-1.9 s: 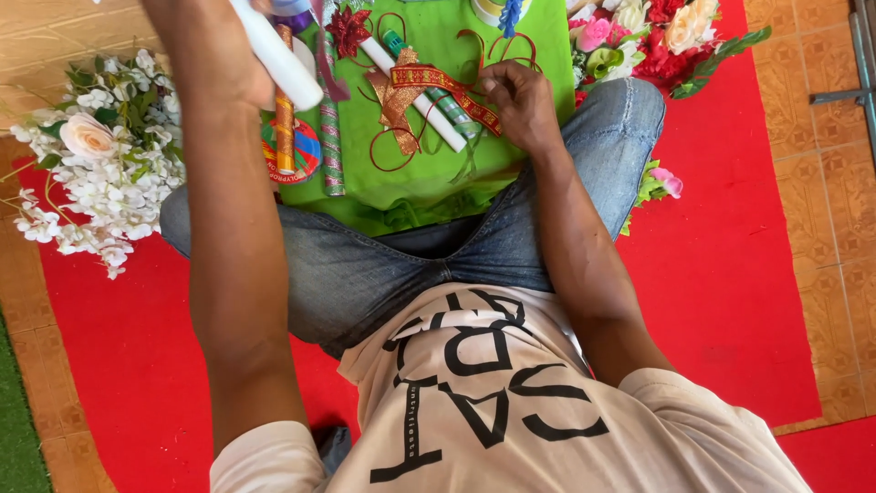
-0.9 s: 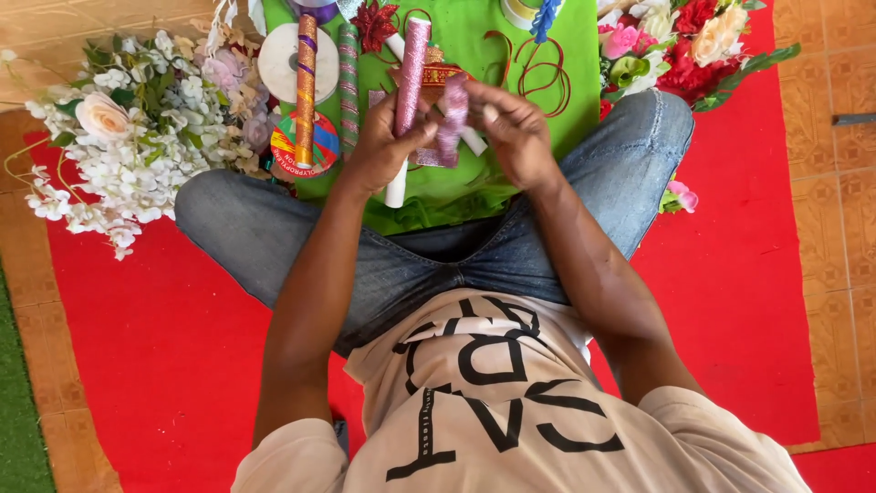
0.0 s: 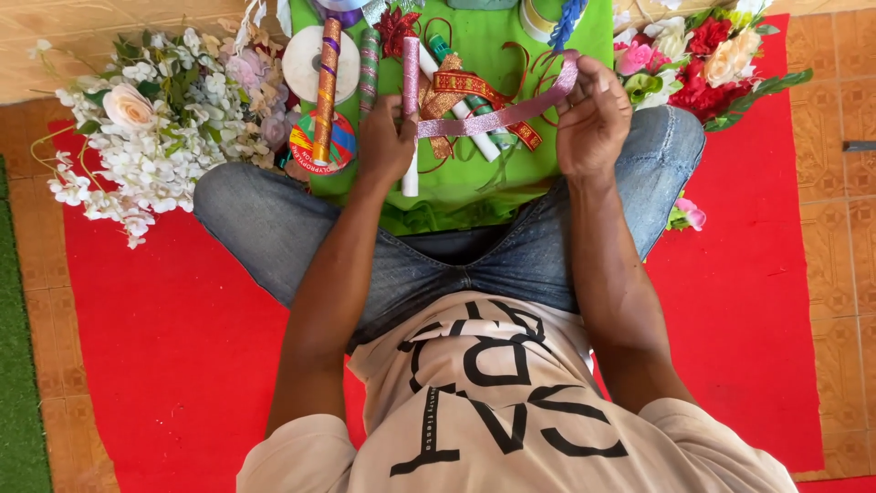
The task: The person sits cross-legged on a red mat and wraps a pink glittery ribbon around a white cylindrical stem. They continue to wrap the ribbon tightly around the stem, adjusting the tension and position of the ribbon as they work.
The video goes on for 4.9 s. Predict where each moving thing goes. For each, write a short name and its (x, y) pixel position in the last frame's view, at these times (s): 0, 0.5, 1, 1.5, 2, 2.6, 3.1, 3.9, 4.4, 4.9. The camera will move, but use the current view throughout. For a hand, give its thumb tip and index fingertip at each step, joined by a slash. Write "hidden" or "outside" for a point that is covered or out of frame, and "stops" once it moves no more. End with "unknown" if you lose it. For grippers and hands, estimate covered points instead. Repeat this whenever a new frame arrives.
white stem wrapped in pink glitter: (411, 115) (399, 115) (398, 117) (394, 124) stops
pink glittery ribbon strip: (513, 114) (528, 94) (560, 93) (503, 115) (432, 120) (379, 113) (428, 123) (440, 125) stops
left hand: (415, 114)/(407, 104) (406, 120)/(388, 94) (406, 121)/(389, 99) (438, 121)/(454, 124) (431, 117)/(431, 133) (324, 84)/(336, 82) (421, 110)/(424, 112) (431, 117)/(431, 125) (438, 119)/(440, 124) (438, 120)/(440, 124)
right hand: (596, 82)/(587, 60) (647, 86)/(642, 64) (628, 85)/(653, 42) (451, 162)/(442, 129) (460, 149)/(450, 133) (530, 127)/(524, 123) (533, 130)/(528, 125) (525, 153)/(517, 143) (522, 155)/(521, 147) (523, 143)/(520, 146)

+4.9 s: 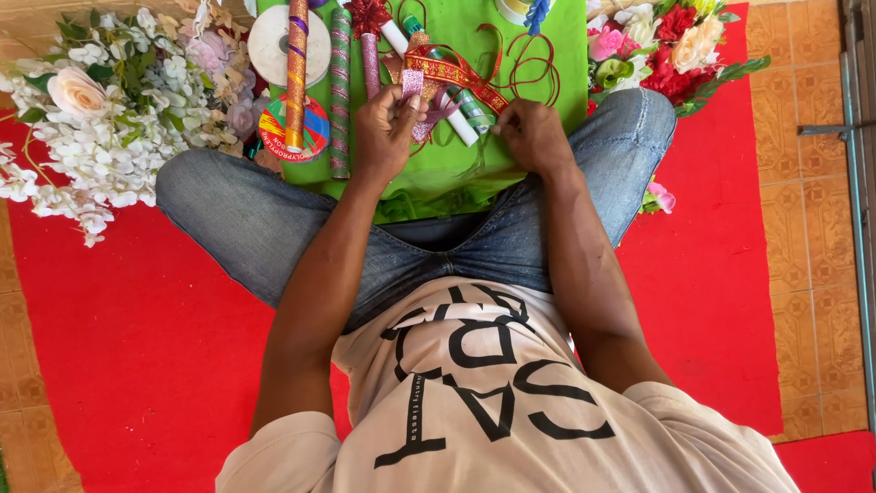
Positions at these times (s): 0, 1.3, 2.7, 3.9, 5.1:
pink glittery ribbon strip: (420, 105) (434, 106) (432, 118) (421, 120) (429, 110)
left hand: (417, 100)/(419, 106) (449, 125)/(443, 110) (441, 146)/(452, 148) (452, 122)/(438, 117) (453, 124)/(446, 101)
right hand: (502, 126)/(499, 129) (459, 128)/(453, 117) (494, 98)/(491, 94) (455, 127)/(456, 129) (461, 119)/(460, 123)

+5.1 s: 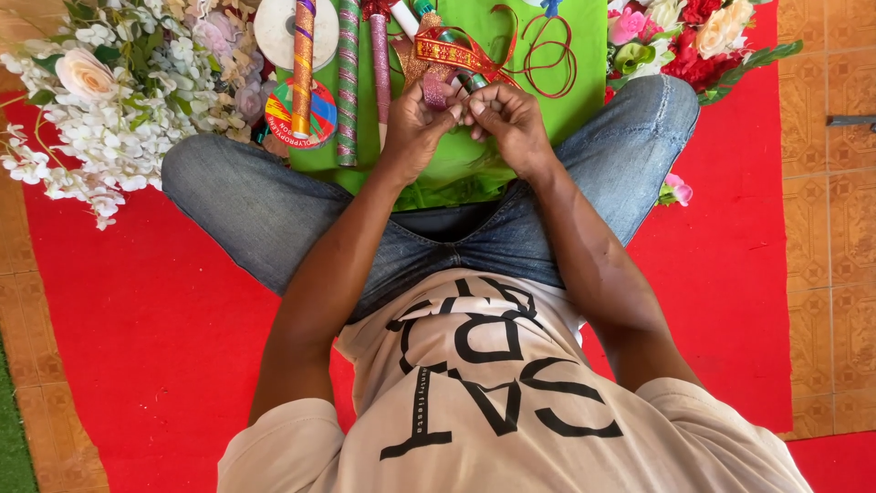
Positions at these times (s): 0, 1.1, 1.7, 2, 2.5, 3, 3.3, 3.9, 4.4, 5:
pink glittery ribbon strip: (437, 95) (439, 109) (445, 110) (447, 110) (439, 96) (437, 98) (434, 91) (457, 104) (458, 102) (451, 102)
left hand: (462, 110)/(455, 86) (452, 117)/(448, 111) (450, 126)/(440, 115) (447, 130)/(441, 123) (457, 106)/(449, 120) (455, 108)/(454, 110) (452, 103)/(456, 103) (445, 111)/(452, 70) (463, 129)/(455, 68) (398, 111)/(377, 91)
right hand: (470, 105)/(469, 109) (466, 127)/(472, 125) (467, 129)/(473, 129) (475, 116)/(468, 116) (466, 103)/(465, 115) (460, 106)/(460, 116) (468, 100)/(468, 112) (465, 102)/(504, 47) (461, 107)/(502, 52) (479, 93)/(518, 38)

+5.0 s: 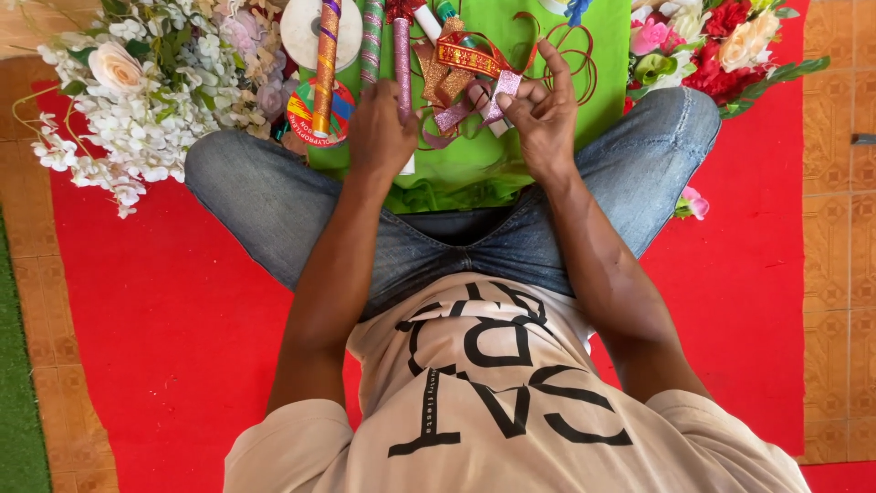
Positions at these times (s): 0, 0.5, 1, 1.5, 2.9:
white stem wrapped in pink glitter: (404, 96) (406, 87) (450, 75) (464, 79) (470, 84)
pink glittery ribbon strip: (472, 105) (469, 111) (473, 126) (468, 133) (467, 147)
left hand: (420, 112)/(400, 92) (415, 133)/(388, 96) (447, 133)/(442, 98) (454, 130)/(454, 93) (449, 135)/(448, 98)
right hand: (501, 97)/(543, 44) (500, 99)/(544, 44) (476, 119)/(502, 59) (468, 128)/(490, 64) (470, 128)/(465, 128)

